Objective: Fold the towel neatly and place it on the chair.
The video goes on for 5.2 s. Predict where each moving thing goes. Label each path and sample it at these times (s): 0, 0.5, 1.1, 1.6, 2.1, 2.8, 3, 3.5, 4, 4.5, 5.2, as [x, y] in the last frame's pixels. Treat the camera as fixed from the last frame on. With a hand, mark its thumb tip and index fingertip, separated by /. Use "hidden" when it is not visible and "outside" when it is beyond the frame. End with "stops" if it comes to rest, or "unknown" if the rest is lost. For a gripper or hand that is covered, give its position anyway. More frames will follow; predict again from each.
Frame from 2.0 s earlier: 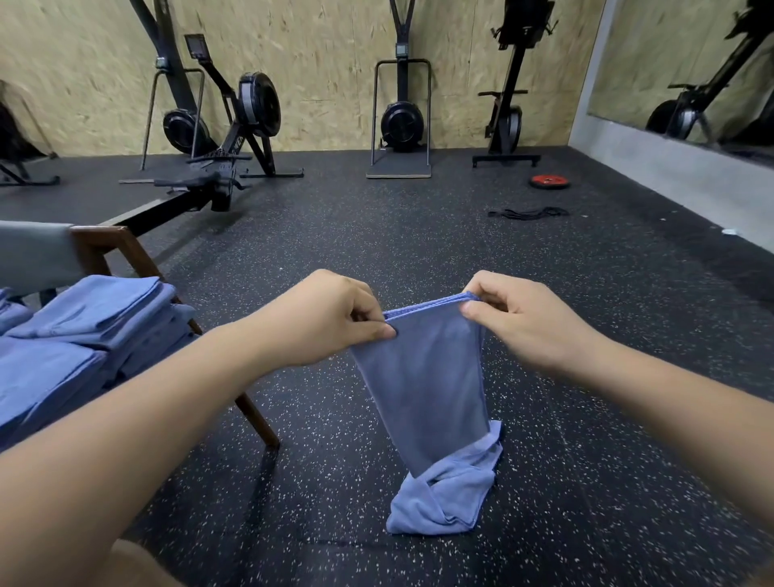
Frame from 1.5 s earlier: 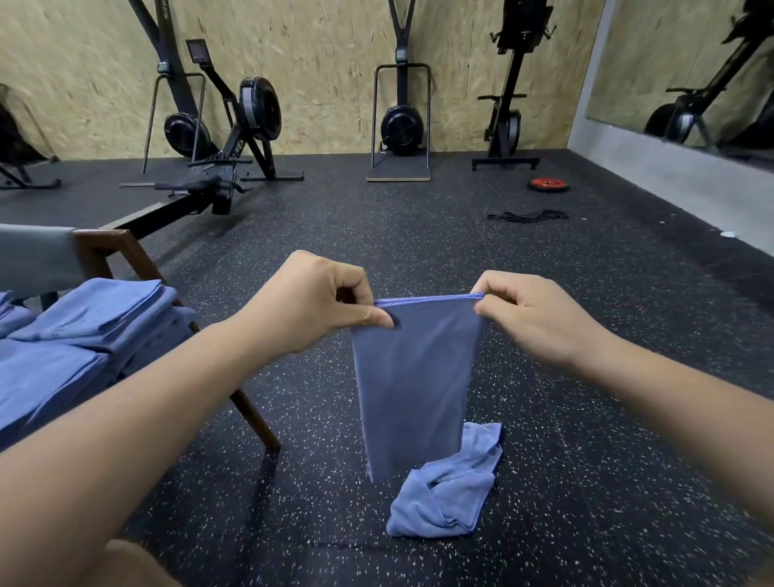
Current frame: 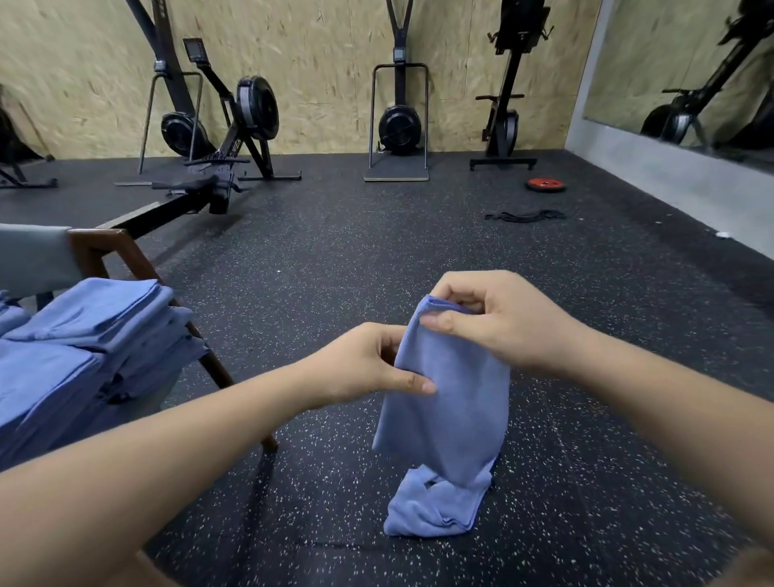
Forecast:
blue towel: [450, 393] [456, 327] [446, 294] [435, 302] [431, 369] [402, 361] [401, 342] [420, 329] [418, 383] [379, 345] [350, 342]
left hand: [430, 391]/[431, 369] [378, 339]/[353, 343] [323, 248]/[323, 269] [321, 247]/[305, 278] [399, 293]/[379, 310] [421, 320]/[404, 303] [405, 308]/[407, 296] [366, 298]/[371, 278] [438, 333]/[428, 308] [374, 283]/[372, 277] [339, 278]/[339, 273]
right hand: [427, 320]/[433, 325] [524, 234]/[530, 245] [555, 229]/[565, 250] [542, 241]/[551, 260] [466, 295]/[481, 309] [438, 306]/[422, 310] [433, 320]/[445, 291] [461, 320]/[466, 284] [434, 345]/[436, 312] [427, 348]/[446, 325] [394, 359]/[399, 295]

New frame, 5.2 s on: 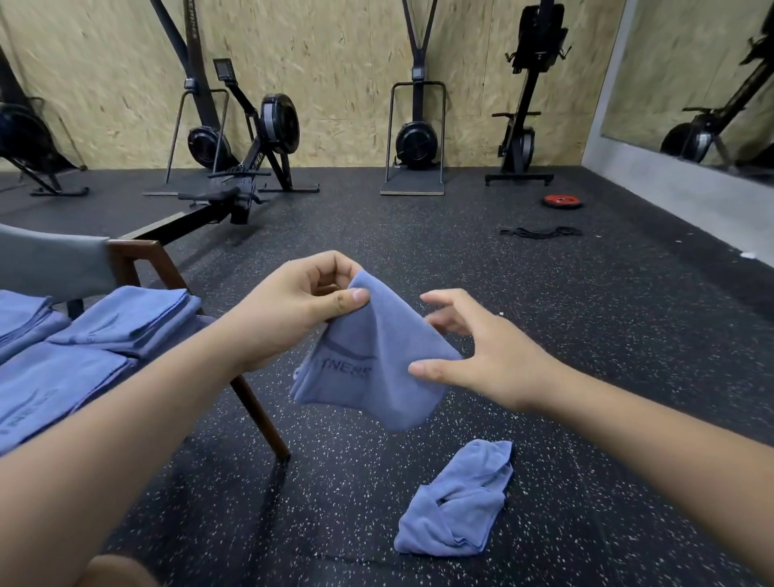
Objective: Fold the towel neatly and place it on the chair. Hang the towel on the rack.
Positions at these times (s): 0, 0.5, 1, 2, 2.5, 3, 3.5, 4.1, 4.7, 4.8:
blue towel: [373, 357] [328, 366] [115, 364] [125, 309] [117, 310] stops
blue towel: [457, 501] [457, 501] [457, 501] [457, 501] [457, 501] [462, 482] [461, 487] [424, 425] [445, 415] [446, 435]
left hand: [363, 295]/[362, 289] [289, 351]/[292, 332] [86, 307]/[78, 313] [93, 284]/[82, 280] [326, 351]/[325, 348] [417, 507]/[417, 503] [425, 513]/[427, 483] [409, 371]/[401, 374] [412, 331]/[401, 323] [455, 338]/[437, 338]
right hand: [413, 375]/[419, 312] [347, 338]/[339, 321] [165, 349]/[179, 336] [182, 279]/[195, 274] [356, 375]/[363, 372] [442, 527]/[445, 521] [432, 512]/[442, 513] [439, 402]/[440, 393] [447, 344]/[444, 338] [441, 341]/[440, 334]

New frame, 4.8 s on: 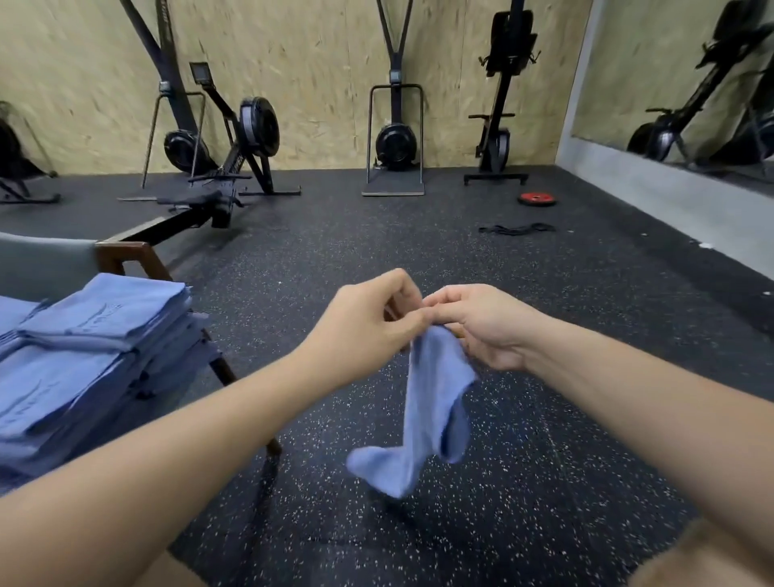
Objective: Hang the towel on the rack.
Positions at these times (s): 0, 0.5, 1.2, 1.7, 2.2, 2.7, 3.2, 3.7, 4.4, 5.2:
blue towel: [426, 405] [484, 420] [438, 374] [427, 390] [438, 376] [438, 362] [398, 384] [399, 393] [407, 383] [418, 384]
left hand: [429, 316]/[413, 317] [432, 347]/[432, 340] [438, 320]/[439, 308] [419, 298]/[425, 301] [403, 305]/[402, 294] [370, 259]/[369, 245] [407, 287]/[412, 275] [401, 282]/[405, 273] [407, 301]/[410, 260] [416, 304]/[401, 278]
right hand: [418, 323]/[418, 317] [459, 291]/[461, 289] [459, 307]/[457, 293] [432, 317]/[439, 319] [460, 272]/[454, 286] [480, 269]/[477, 279] [422, 323]/[427, 315] [409, 321]/[410, 325] [418, 301]/[434, 303] [422, 318]/[422, 297]

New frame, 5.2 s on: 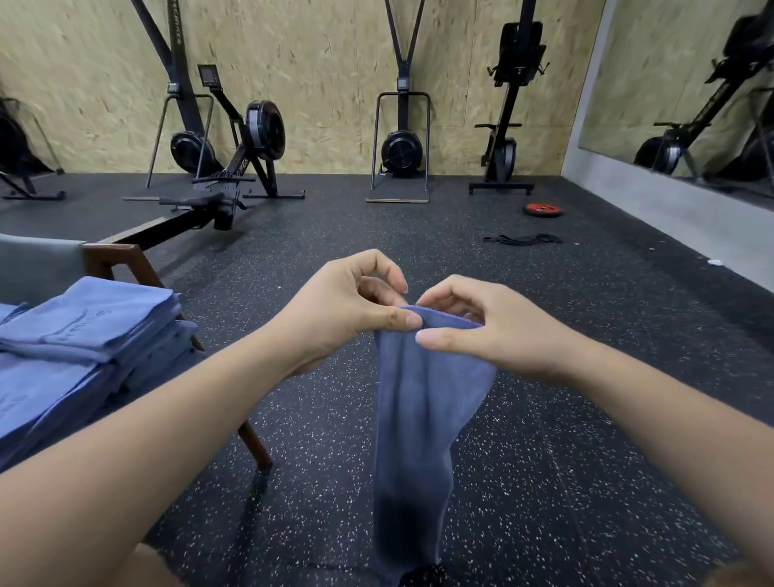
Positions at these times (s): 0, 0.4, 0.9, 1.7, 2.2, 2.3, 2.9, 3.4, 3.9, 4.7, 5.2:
blue towel: [417, 424] [426, 416] [446, 388] [458, 388] [468, 359] [469, 341] [417, 405] [452, 400] [460, 348] [461, 356] [438, 367]
left hand: [418, 324]/[402, 294] [431, 351]/[416, 322] [415, 369]/[401, 368] [446, 394]/[433, 386] [428, 375]/[396, 378] [420, 356]/[395, 367] [407, 343]/[420, 339] [418, 380]/[412, 383] [388, 383]/[383, 382] [330, 410]/[328, 407] [286, 383]/[260, 389]
right hand: [424, 339]/[424, 315] [426, 311]/[440, 325] [499, 252]/[500, 262] [486, 236]/[482, 245] [535, 208]/[528, 214] [555, 201]/[548, 207] [408, 363]/[423, 347] [442, 317]/[452, 328] [506, 261]/[507, 273] [546, 288]/[546, 298] [544, 315]/[545, 326]

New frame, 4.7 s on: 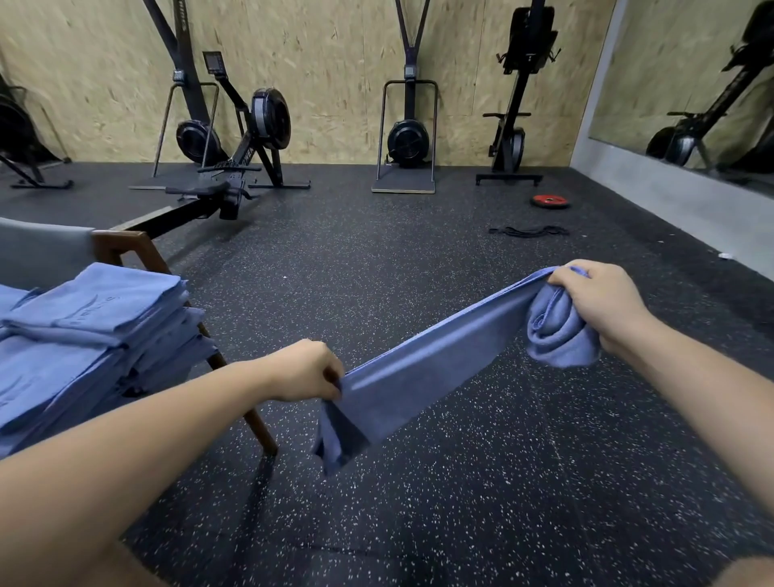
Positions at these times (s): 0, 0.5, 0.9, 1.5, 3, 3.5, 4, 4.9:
blue towel: [466, 345] [442, 356] [439, 342] [438, 367] [409, 419] [418, 405] [448, 392] [428, 392]
left hand: [335, 397]/[333, 393] [292, 370]/[266, 375] [274, 342]/[276, 348] [274, 334]/[278, 330] [414, 353]/[417, 333] [409, 353]/[426, 318] [388, 337]/[414, 346] [377, 341]/[368, 348]
right hand: [552, 278]/[552, 287] [549, 305]/[550, 316] [551, 308]/[551, 318] [532, 329]/[536, 335] [426, 363]/[421, 354] [428, 346]/[430, 346] [445, 314]/[457, 323] [448, 320]/[454, 326]

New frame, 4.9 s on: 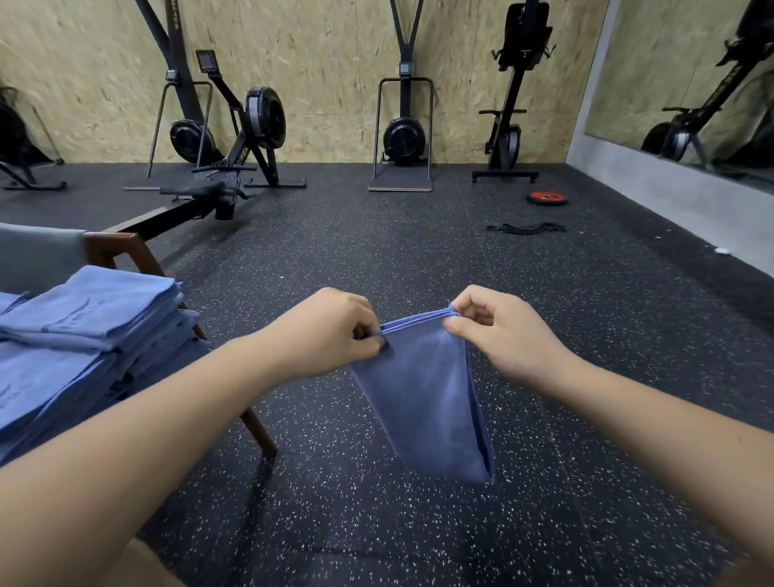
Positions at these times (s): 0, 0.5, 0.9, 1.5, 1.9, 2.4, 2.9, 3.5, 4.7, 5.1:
blue towel: [428, 393] [413, 384] [404, 404] [426, 435] [450, 373] [464, 314] [436, 304] [421, 355] [388, 361] [379, 349]
left hand: [376, 343]/[367, 350] [376, 320]/[362, 323] [384, 341]/[379, 311] [422, 363]/[412, 327] [423, 397]/[421, 385] [351, 329]/[338, 335] [317, 257]/[316, 283] [338, 286]/[321, 313] [381, 330]/[394, 320] [339, 317]/[355, 304]
right hand: [447, 321]/[453, 326] [457, 310]/[461, 320] [453, 343]/[454, 337] [406, 355]/[412, 352] [456, 286]/[463, 288] [547, 234]/[552, 245] [548, 245]/[552, 263] [504, 289]/[511, 304] [419, 344]/[435, 303] [436, 362]/[429, 337]

